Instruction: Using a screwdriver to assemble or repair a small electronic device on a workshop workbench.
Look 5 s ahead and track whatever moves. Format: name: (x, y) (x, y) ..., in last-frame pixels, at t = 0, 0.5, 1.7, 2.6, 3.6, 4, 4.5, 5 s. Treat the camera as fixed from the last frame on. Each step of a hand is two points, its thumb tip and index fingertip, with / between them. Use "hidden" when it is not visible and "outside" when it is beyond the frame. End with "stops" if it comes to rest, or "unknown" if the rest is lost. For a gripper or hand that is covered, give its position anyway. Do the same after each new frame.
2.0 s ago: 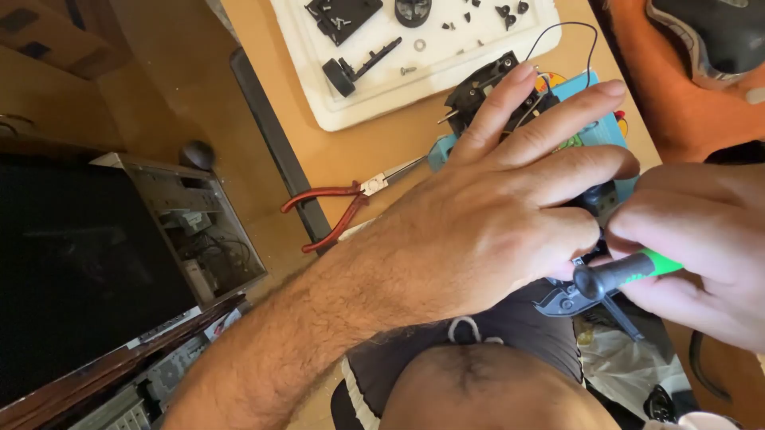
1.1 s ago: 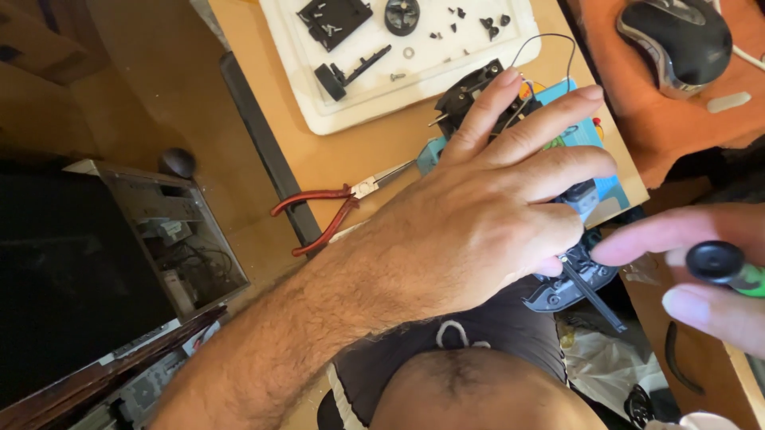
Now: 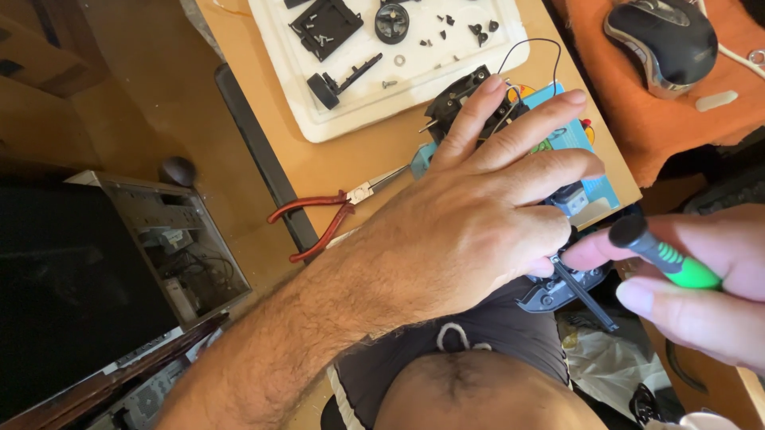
green and black screwdriver: (686, 270) (692, 268) (696, 262) (690, 281) (599, 274) (583, 303) (596, 298) (635, 246)
black toy car chassis: (531, 203) (531, 204) (531, 203) (551, 197) (552, 195) (552, 195) (550, 197) (546, 197)
left hand: (554, 241)/(517, 255) (559, 231)/(515, 257) (557, 225)/(519, 258) (562, 216)/(521, 253) (605, 253)/(539, 251) (600, 263)/(557, 251) (591, 249)/(553, 250) (568, 226)/(532, 257)
right hand: (629, 293)/(574, 258) (630, 292)/(564, 266) (628, 282)/(565, 264) (626, 268)/(587, 257) (569, 250)/(590, 237) (605, 268)/(586, 259) (594, 263)/(593, 264) (566, 250)/(635, 247)

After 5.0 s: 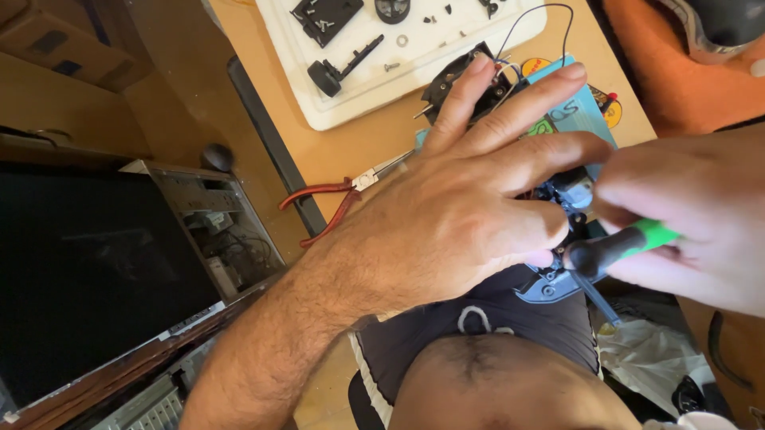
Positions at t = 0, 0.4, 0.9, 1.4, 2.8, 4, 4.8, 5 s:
green and black screwdriver: (643, 236) (753, 224) (693, 219) (681, 222) (678, 212) (628, 124) (641, 117) (634, 110)
left hand: (557, 216)/(517, 249) (542, 206)/(510, 246) (542, 210)/(510, 242) (557, 211)/(510, 239) (556, 244)/(520, 238) (550, 255)/(534, 250) (554, 251)/(524, 248) (552, 254)/(525, 245)
right hand: (567, 239)/(644, 237) (638, 225)/(664, 200) (666, 250)/(659, 239) (626, 250)/(626, 240) (627, 245)/(614, 215) (594, 161)/(587, 155) (611, 148)/(598, 163) (595, 143)/(599, 167)

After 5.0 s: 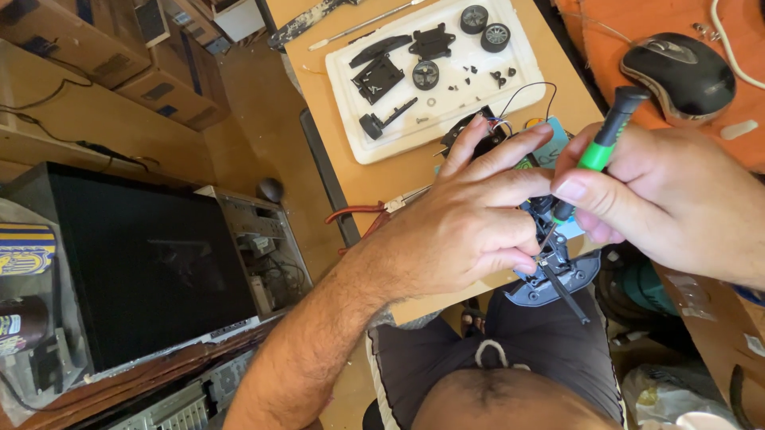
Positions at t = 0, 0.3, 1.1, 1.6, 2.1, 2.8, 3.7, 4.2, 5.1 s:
green and black screwdriver: (593, 160) (590, 158) (599, 190) (594, 177) (595, 167) (595, 169) (673, 200) (571, 274) (547, 289)
left hand: (536, 268)/(512, 257) (536, 268)/(515, 256) (536, 272)/(516, 259) (534, 264)/(510, 256) (536, 266)/(506, 249) (538, 262)/(509, 249) (538, 267)/(512, 246) (542, 245)/(517, 246) (538, 247)/(533, 235)
right hand: (562, 181)/(573, 202) (564, 177)/(571, 191) (570, 223)/(560, 205) (565, 199)/(567, 212) (564, 183)/(573, 210) (563, 187)/(573, 210) (627, 236)/(639, 231) (569, 254)/(594, 251) (586, 238)/(577, 245)

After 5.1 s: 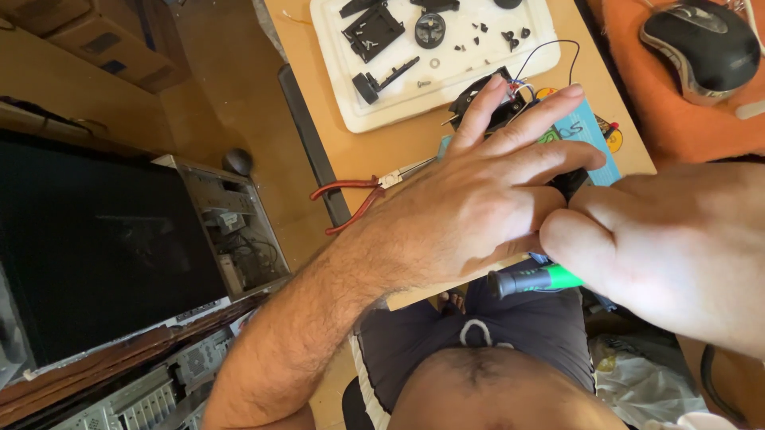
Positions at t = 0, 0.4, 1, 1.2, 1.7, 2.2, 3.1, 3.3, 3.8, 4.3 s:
green and black screwdriver: (557, 277) (574, 274) (600, 246) (609, 251) (625, 241) (633, 221) (636, 227) (631, 224) (721, 223) (681, 244)
left hand: (561, 234)/(554, 221) (568, 243)/(544, 233) (536, 222)/(552, 234) (560, 232)/(539, 236) (564, 227)/(558, 231) (536, 218)/(511, 248) (551, 212)/(539, 234) (547, 217)/(535, 250) (546, 223)/(505, 243) (537, 208)/(512, 235)
right hand: (601, 223)/(593, 231) (566, 226)/(597, 229) (571, 237)/(630, 231) (584, 235)/(623, 233) (580, 238)/(628, 236) (580, 251)/(630, 229) (575, 256)/(630, 234) (578, 254)/(634, 230) (644, 247)/(660, 223) (608, 265)/(623, 245)

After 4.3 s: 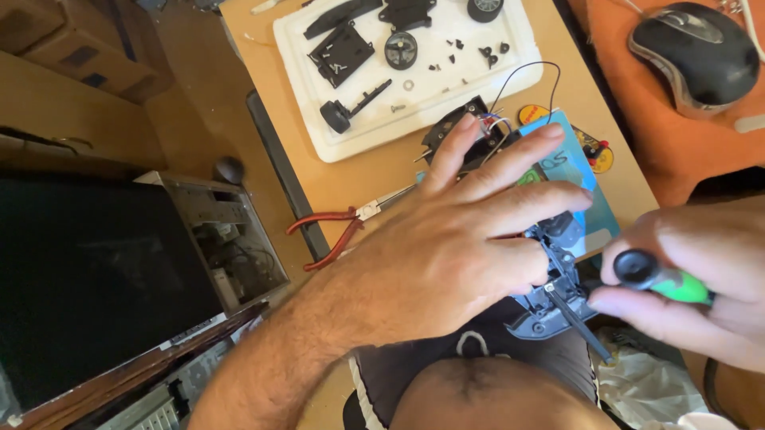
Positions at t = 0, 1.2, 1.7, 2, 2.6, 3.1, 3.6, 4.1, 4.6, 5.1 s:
green and black screwdriver: (677, 284) (595, 317) (583, 318) (576, 315) (599, 293) (653, 260) (665, 308) (654, 287) (657, 286) (682, 271)
black toy car chassis: (522, 225) (522, 230) (522, 229) (519, 226) (517, 229) (514, 232) stops
left hand: (517, 255)/(491, 287) (531, 268)/(500, 288) (512, 258)/(502, 288) (514, 257)/(505, 290) (520, 246)/(490, 286) (525, 257)/(498, 291) (523, 258)/(481, 292) (532, 263)/(507, 293) (524, 258)/(501, 293) (524, 263)/(498, 299)
right hand: (599, 305)/(615, 281) (567, 299)/(582, 273) (585, 294)/(592, 276) (596, 298)/(583, 269) (582, 282)/(614, 278) (594, 293)/(613, 260) (602, 306)/(572, 296) (601, 302)/(562, 291) (604, 299)/(565, 286) (624, 310)/(570, 302)

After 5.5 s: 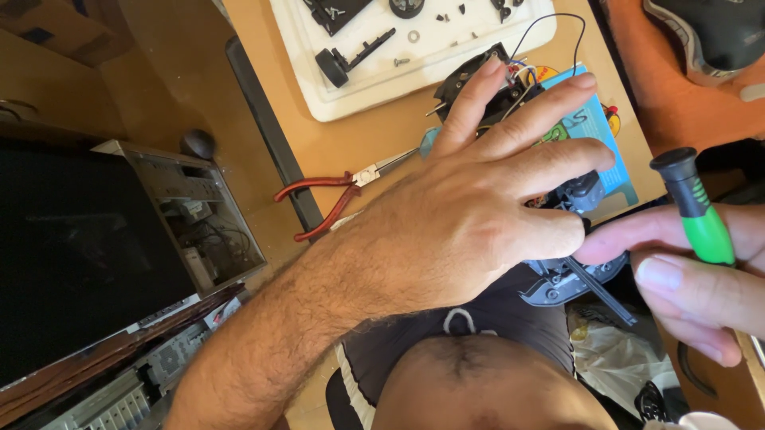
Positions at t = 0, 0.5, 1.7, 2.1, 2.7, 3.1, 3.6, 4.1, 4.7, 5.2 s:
green and black screwdriver: (706, 233) (741, 241) hidden (719, 249) (707, 222) (703, 210) (693, 210) (676, 200) (662, 193) (712, 218)
left hand: (562, 220)/(525, 257) (558, 221)/(521, 260) (554, 225)/(529, 260) (563, 219)/(527, 255) (565, 220)/(534, 255) (568, 233)/(531, 261) (565, 226)/(539, 258) (570, 227)/(563, 253) (577, 224)/(586, 235) (573, 221)/(551, 250)
right hand: (649, 274)/(576, 255) (666, 274)/(612, 258) unknown

